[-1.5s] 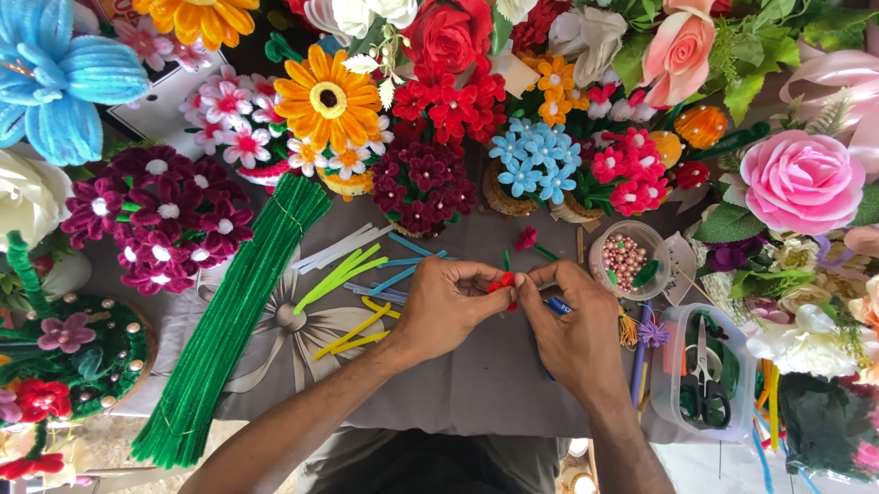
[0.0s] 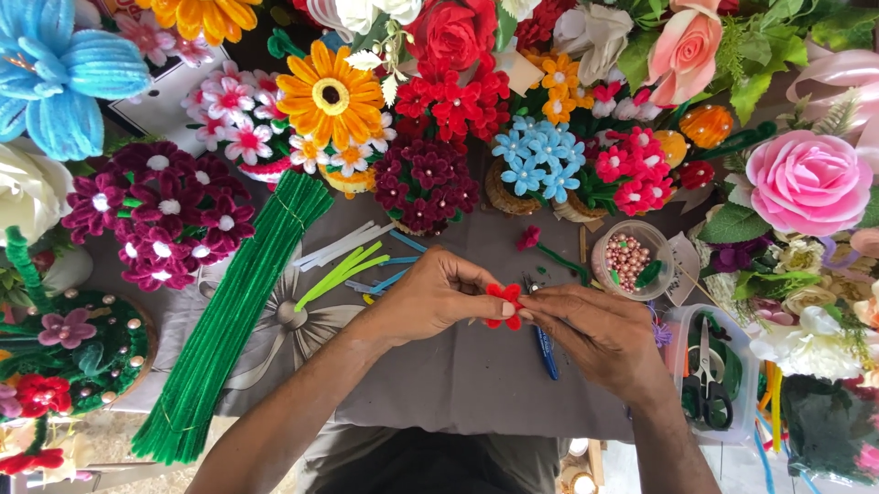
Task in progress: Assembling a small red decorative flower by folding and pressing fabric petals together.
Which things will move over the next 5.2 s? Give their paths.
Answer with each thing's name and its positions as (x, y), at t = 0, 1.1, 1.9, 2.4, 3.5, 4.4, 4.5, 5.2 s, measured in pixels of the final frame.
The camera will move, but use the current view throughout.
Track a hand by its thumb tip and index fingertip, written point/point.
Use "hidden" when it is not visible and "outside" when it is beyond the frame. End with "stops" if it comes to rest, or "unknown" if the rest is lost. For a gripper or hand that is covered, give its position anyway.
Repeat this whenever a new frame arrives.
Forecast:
small red pipe-cleaner flower with green stem: (504, 305) (508, 298) (510, 295) (510, 291) (505, 280) (508, 284) stops
left hand: (516, 312)/(513, 307) (512, 307)/(513, 296) (509, 305)/(510, 294) (512, 300)/(511, 286) (509, 285)/(511, 279) (512, 291)/(514, 278) (511, 292)/(512, 281) (510, 298)/(513, 287)
right hand: (534, 313)/(521, 304) (531, 305)/(523, 302) (533, 304)/(528, 305) (526, 300)/(521, 305) (528, 289)/(521, 275) (530, 294)/(528, 292) (530, 293)/(529, 291) (527, 298)/(519, 303)

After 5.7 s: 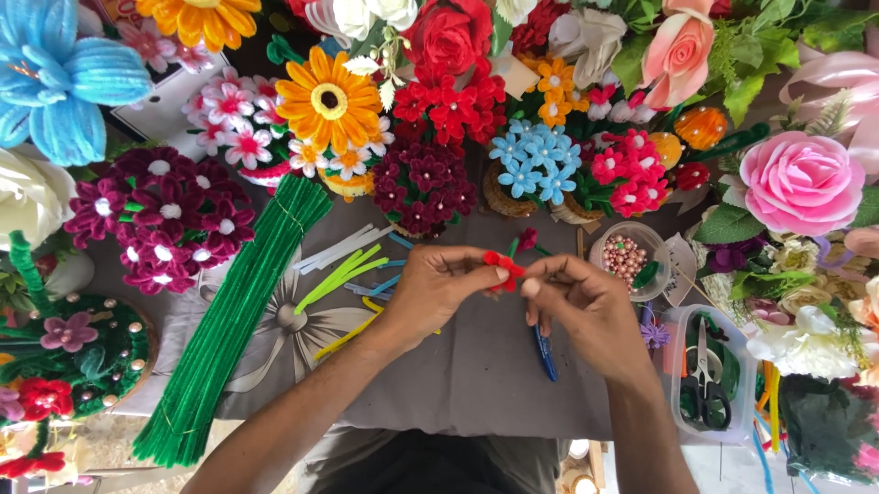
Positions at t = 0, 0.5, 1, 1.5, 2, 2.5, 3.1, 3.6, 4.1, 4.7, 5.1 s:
small red pipe-cleaner flower with green stem: (505, 270) (507, 277) (506, 286) (505, 293) (507, 297) (506, 288) (498, 271) (498, 273) (496, 273) (502, 271) (502, 278)
left hand: (509, 276)/(508, 265) (507, 285)/(510, 270) (504, 297)/(505, 280) (512, 300)/(507, 288) (516, 306)/(510, 294) (508, 295)/(504, 285) (504, 273)/(503, 265) (503, 277)/(498, 272) (502, 276)/(498, 269) (507, 277)/(503, 263) (504, 283)/(502, 269)
right hand: (527, 290)/(526, 282) (527, 288)/(524, 278) (525, 288)/(521, 282) (516, 287)/(513, 285) (518, 286)/(516, 292) (526, 289)/(522, 292) (517, 298)/(518, 279) (512, 288)/(510, 274) (514, 286)/(509, 275) (521, 282)/(519, 273) (521, 285)/(521, 286)

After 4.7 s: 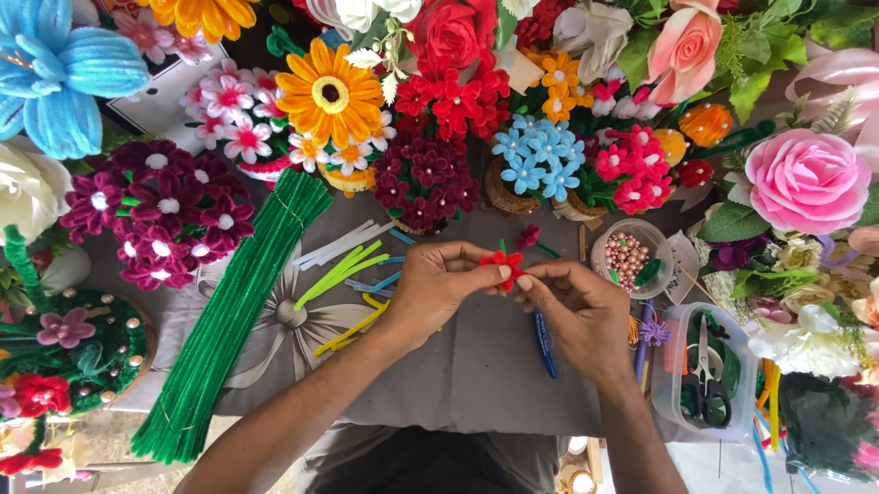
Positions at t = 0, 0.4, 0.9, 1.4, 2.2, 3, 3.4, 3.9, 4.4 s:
small red pipe-cleaner flower with green stem: (504, 269) (505, 276) (506, 281) (505, 276) (503, 272) (509, 284) (506, 285) (506, 288) (505, 274)
left hand: (510, 275)/(506, 261) (506, 281)/(504, 267) (505, 283)/(507, 273) (505, 278)/(508, 264) (505, 273)/(506, 260) (511, 287)/(513, 275) (505, 287)/(508, 277) (506, 291)/(509, 279) (502, 278)/(505, 265)
right hand: (523, 280)/(522, 272) (523, 283)/(523, 285) (521, 283)/(521, 290) (522, 280)/(521, 283) (518, 282)/(512, 273) (531, 282)/(525, 279) (526, 281)/(520, 283) (523, 285)/(515, 292) (521, 285)/(515, 270)

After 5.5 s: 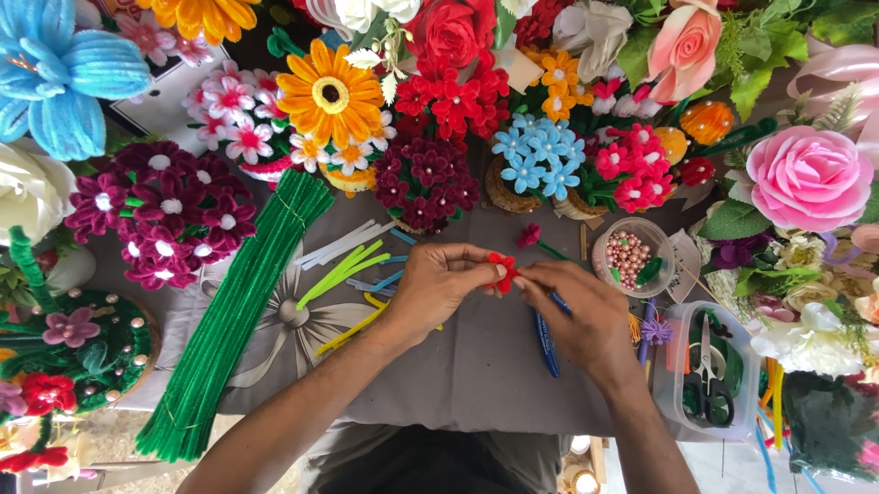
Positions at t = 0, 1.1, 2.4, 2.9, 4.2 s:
right hand: (519, 283)/(516, 271) (527, 282)/(524, 288) (518, 282)/(515, 271) (531, 275)/(527, 267) (538, 275)/(529, 265)

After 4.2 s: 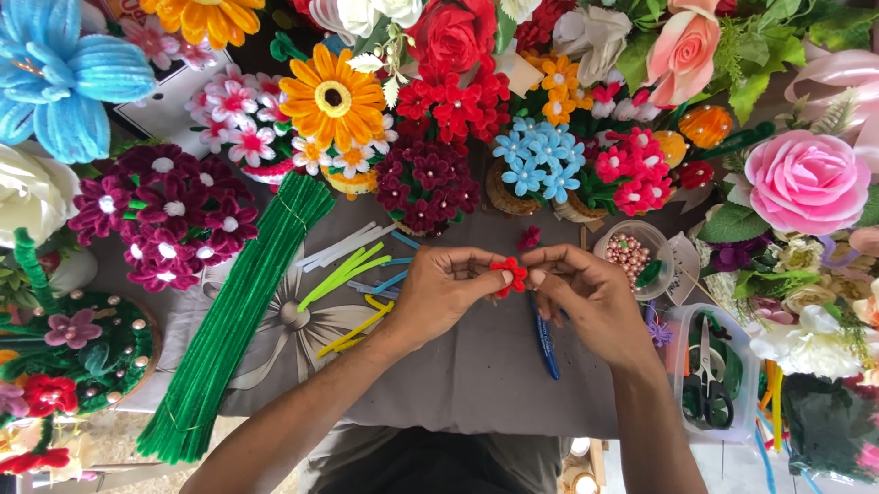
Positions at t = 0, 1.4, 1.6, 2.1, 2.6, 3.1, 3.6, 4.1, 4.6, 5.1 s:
small red pipe-cleaner flower with green stem: (510, 276) (511, 274) (506, 263) (505, 268) (506, 280) (508, 281) (509, 278) (520, 286) (525, 285) (516, 284)
left hand: (510, 279)/(510, 267) (513, 282)/(511, 266) (510, 272)/(507, 258) (515, 277)/(510, 263) (508, 285)/(514, 271) (507, 288)/(514, 274) (515, 283)/(519, 271) (511, 255)/(526, 277) (518, 269)/(539, 274) (511, 282)/(523, 279)
right hand: (538, 277)/(529, 267) (537, 281)/(532, 247) (525, 288)/(524, 269) (531, 274)/(526, 274) (523, 280)/(519, 286) (521, 278)/(515, 289) (524, 289)/(511, 264) (523, 286)/(514, 282) (528, 285)/(514, 284) (539, 304)/(530, 293)

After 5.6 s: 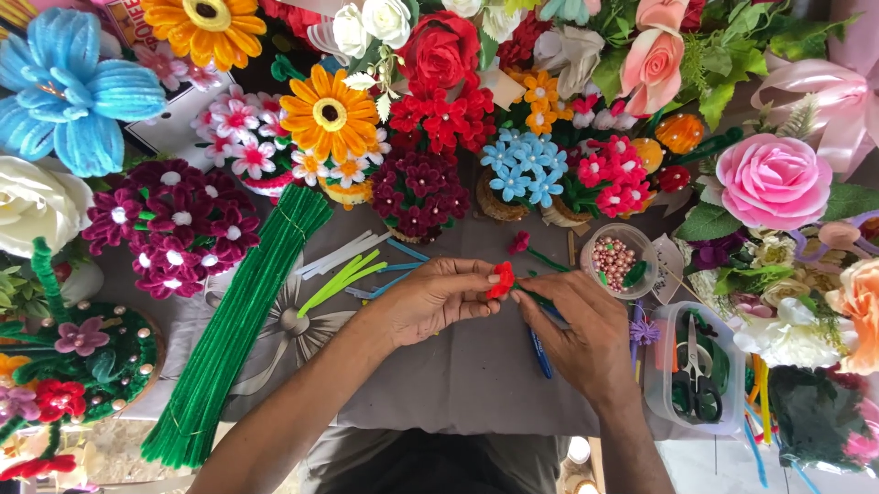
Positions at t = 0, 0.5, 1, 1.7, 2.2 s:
right hand: (516, 291)/(517, 284) (512, 292)/(515, 291) (514, 293)/(513, 291) (518, 303)/(512, 289) (524, 315)/(523, 294)

